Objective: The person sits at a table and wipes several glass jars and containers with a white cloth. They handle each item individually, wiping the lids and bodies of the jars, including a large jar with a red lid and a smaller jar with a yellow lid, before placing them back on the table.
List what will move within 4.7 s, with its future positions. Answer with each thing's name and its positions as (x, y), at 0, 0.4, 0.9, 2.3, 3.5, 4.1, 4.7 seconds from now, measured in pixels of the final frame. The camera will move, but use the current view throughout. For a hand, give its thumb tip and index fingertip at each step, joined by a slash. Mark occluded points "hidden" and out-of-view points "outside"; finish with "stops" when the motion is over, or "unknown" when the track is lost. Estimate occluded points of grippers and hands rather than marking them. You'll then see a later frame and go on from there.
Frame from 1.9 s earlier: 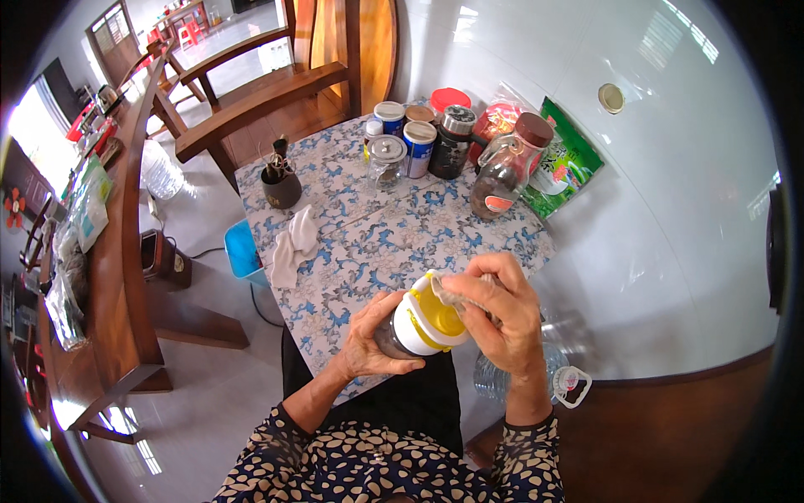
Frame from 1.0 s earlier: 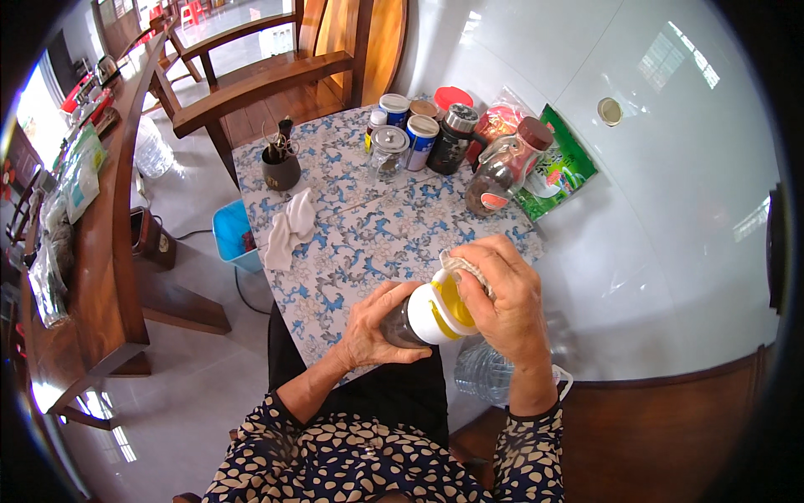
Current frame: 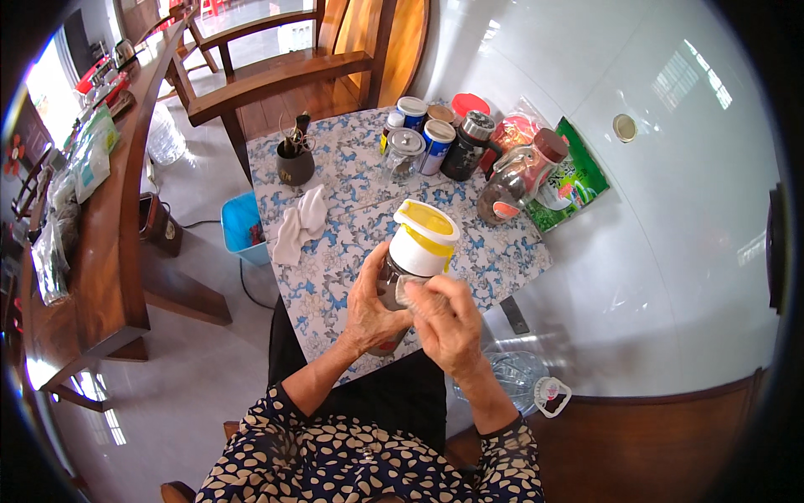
gray water bottle with yellow and white lid: (402, 279) (394, 277) (379, 270) (393, 303) (368, 282) (335, 263) (258, 245)
beige wiping cloth: (410, 292) (428, 286) (391, 283) (428, 289) (390, 291) (374, 281) (328, 257)
left hand: (427, 303)/(389, 243) (407, 289)/(371, 237) (370, 265)/(353, 235) (382, 306)/(388, 265) (362, 284)/(350, 243) (348, 272)/(310, 224) (280, 253)/(232, 214)
right hand: (414, 305)/(412, 285) (439, 258)/(446, 242) (391, 299)/(391, 287) (429, 274)/(432, 248) (403, 317)/(406, 281) (383, 289)/(386, 250) (330, 284)/(341, 232)

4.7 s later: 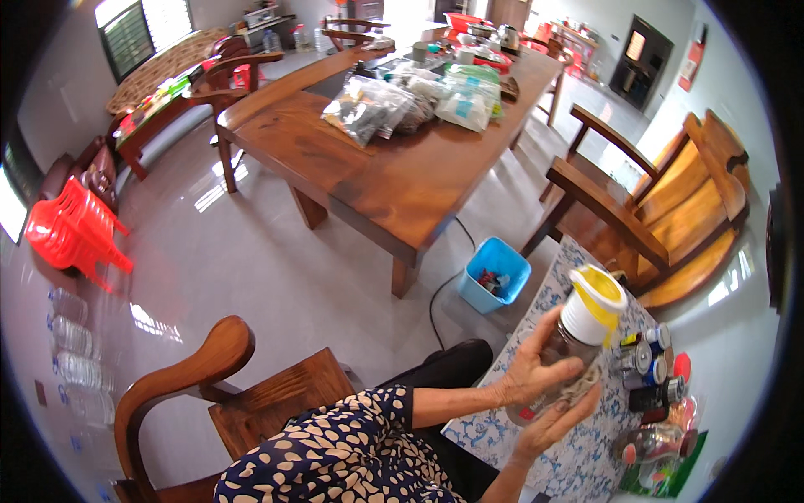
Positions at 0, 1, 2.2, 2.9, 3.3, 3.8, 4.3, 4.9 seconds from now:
gray water bottle with yellow and white lid: (568, 342) (548, 359) (539, 403) (544, 383) (544, 397) (545, 376) (565, 369) (551, 399)
beige wiping cloth: (578, 387) (558, 403) (599, 380) (576, 393) (584, 396) (551, 425) (559, 429) (591, 391)
left hand: (578, 365)/(569, 303) (534, 345)/(556, 352) (530, 393)/(548, 384) (537, 376)/(555, 369) (536, 375)/(556, 368) (532, 341)/(558, 343) (553, 346)/(566, 340) (548, 380)/(566, 374)
right hand: (565, 403)/(595, 382) (544, 415)/(572, 404) (602, 387)/(609, 369) (572, 409)/(591, 393) (586, 400)/(594, 385) (541, 436)/(558, 423) (545, 433)/(570, 426) (589, 398)/(599, 381)

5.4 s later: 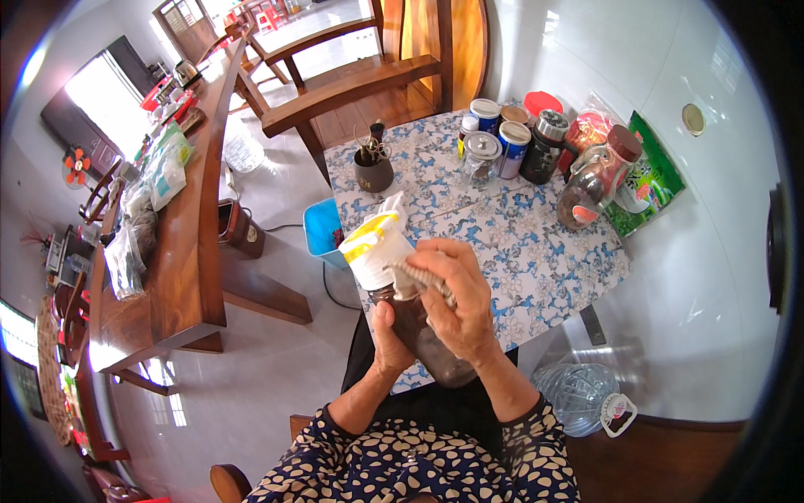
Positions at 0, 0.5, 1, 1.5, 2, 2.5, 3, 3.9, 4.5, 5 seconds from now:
gray water bottle with yellow and white lid: (408, 304) (416, 314) (398, 298) (393, 294) (377, 282) (363, 267) (388, 288) (440, 310) (422, 383) (426, 389)
beige wiping cloth: (416, 280) (434, 258) (395, 285) (431, 276) (467, 316) (451, 313) (438, 290) (492, 299) (454, 363) (420, 361)
left hand: (372, 300)/(409, 272) (376, 311)/(420, 282) (362, 302)/(400, 270) (340, 295)/(388, 252) (309, 278)/(372, 237) (290, 268)/(349, 223) (321, 276)/(382, 245) (446, 354)/(435, 292) (394, 387)/(410, 345) (418, 371)/(436, 376)
right hand: (426, 282)/(416, 258) (427, 253)/(423, 229) (408, 292)/(404, 266) (439, 280)/(431, 263) (470, 317)/(459, 304) (458, 328)/(468, 300) (445, 306)/(443, 282) (483, 303)/(482, 278) (447, 368)/(448, 347) (425, 364)/(422, 345)

